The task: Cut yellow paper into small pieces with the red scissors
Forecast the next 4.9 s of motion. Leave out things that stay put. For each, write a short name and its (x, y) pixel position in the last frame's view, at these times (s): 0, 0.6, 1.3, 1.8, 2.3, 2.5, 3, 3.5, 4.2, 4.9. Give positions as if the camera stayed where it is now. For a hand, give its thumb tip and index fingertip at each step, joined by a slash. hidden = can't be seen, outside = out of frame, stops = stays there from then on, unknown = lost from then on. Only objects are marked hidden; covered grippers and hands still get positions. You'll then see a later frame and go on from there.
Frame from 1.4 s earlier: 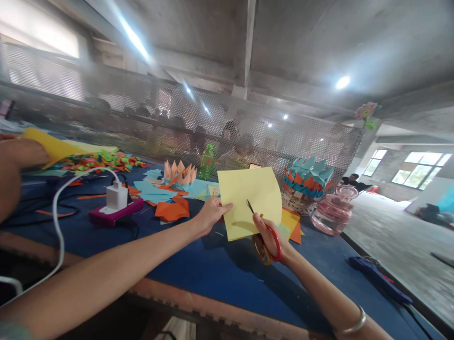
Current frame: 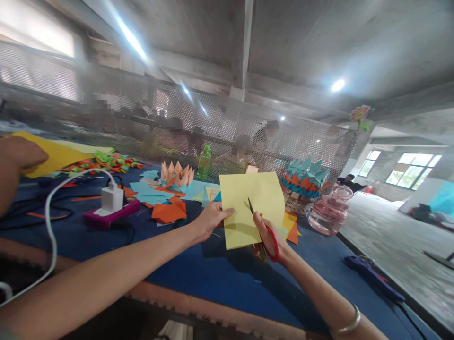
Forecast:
red and yellow handled scissors: (263, 233) (264, 233) (262, 235) (262, 234) (258, 237) (257, 241) stops
pale yellow paper sheets: (248, 209) (249, 208) (240, 211) (238, 211) (235, 217) (231, 221) (229, 222) (228, 223) (227, 222) (227, 227)
left hand: (242, 211)/(241, 211) (242, 211)/(241, 210) (243, 211)/(241, 212) (242, 211)/(238, 212) (234, 204)/(235, 201) (227, 192)/(228, 192) (230, 195)/(230, 192) (231, 198)/(229, 192) (231, 197)/(228, 193) (235, 199)/(231, 195)
right hand: (253, 213)/(252, 236) (253, 212)/(255, 234) (251, 213)/(251, 237) (246, 216)/(248, 239) (241, 228)/(246, 243) (238, 233)/(242, 246) (236, 234)/(245, 247) (239, 226)/(249, 249) (243, 221)/(245, 247) (247, 217)/(244, 248)

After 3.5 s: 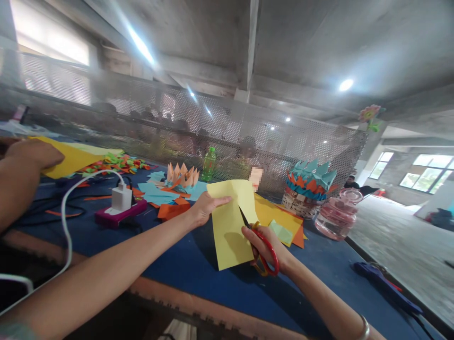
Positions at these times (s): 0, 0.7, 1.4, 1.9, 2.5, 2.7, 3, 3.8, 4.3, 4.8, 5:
pale yellow paper sheets: (232, 224) (231, 223) (231, 228) (233, 229) (233, 230) (233, 230) (234, 230) (238, 233) stops
left hand: (235, 199)/(233, 193) (235, 198)/(232, 194) (238, 200)/(235, 196) (240, 200)/(235, 195) (240, 200)/(236, 195) (240, 201)/(236, 196) (240, 202)/(236, 196) (243, 204)/(240, 197) (243, 204)/(241, 197) (242, 206)/(241, 200) (243, 207)/(241, 202)
right hand: (242, 228)/(252, 251) (247, 222)/(248, 248) (250, 218)/(248, 249) (243, 224)/(255, 241) (242, 225)/(249, 243) (242, 225)/(251, 243) (244, 224)/(255, 243) (246, 221)/(255, 240) (244, 222)/(253, 239) stops

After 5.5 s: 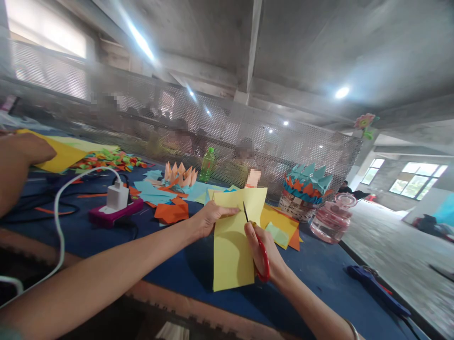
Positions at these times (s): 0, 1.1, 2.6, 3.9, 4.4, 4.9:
pale yellow paper sheets: (233, 239) (235, 247) (235, 252) (230, 259) (233, 263) (233, 265)
right hand: (245, 222)/(251, 241) (244, 222)/(248, 239) (239, 225)/(244, 241) (238, 229)/(246, 244) (242, 221)/(248, 240) (243, 217)/(249, 238)

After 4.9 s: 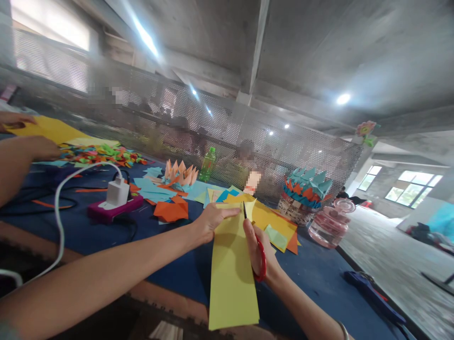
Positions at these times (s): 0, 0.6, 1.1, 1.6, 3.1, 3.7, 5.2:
red and yellow handled scissors: (256, 243) (256, 242) (257, 243) (258, 243) (324, 272) stops
pale yellow paper sheets: (233, 266) (234, 266) (233, 268) (232, 269) (225, 244) (240, 235) (239, 238)
left hand: (242, 211)/(241, 208) (242, 211)/(241, 209) (244, 213)/(242, 211) (243, 214)/(241, 212) (231, 202)/(229, 201) unknown

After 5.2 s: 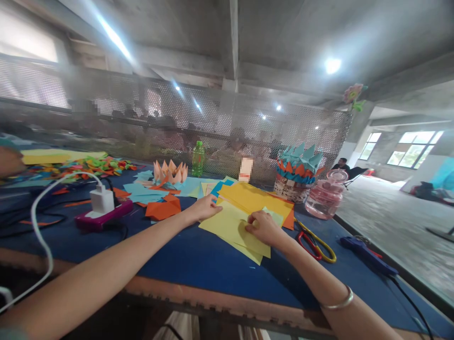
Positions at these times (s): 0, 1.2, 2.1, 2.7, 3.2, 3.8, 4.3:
pale yellow paper sheets: (234, 225) (236, 198) (239, 203) stops
pale yellow paper strip: (252, 255) (247, 219) (244, 219) hidden hidden hidden hidden
right hand: (248, 227)/(248, 225) (256, 205)/(256, 206) (257, 203)/(261, 200) (253, 212)/(255, 198) (253, 214)/(254, 202) (253, 215)/(251, 205) (252, 215)/(251, 206)

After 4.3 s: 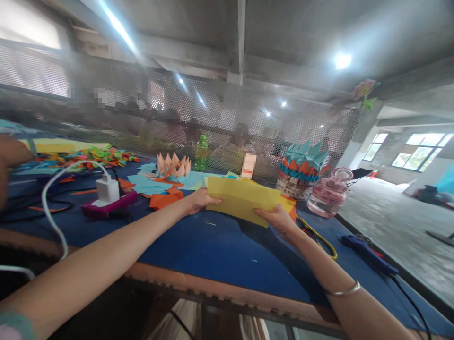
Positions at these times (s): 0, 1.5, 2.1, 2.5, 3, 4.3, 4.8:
right hand: (254, 210)/(254, 202) (254, 212)/(252, 204) (254, 214)/(253, 204) (253, 214)/(252, 205) (255, 206)/(251, 211) (257, 207)/(258, 212) (256, 209)/(256, 212)

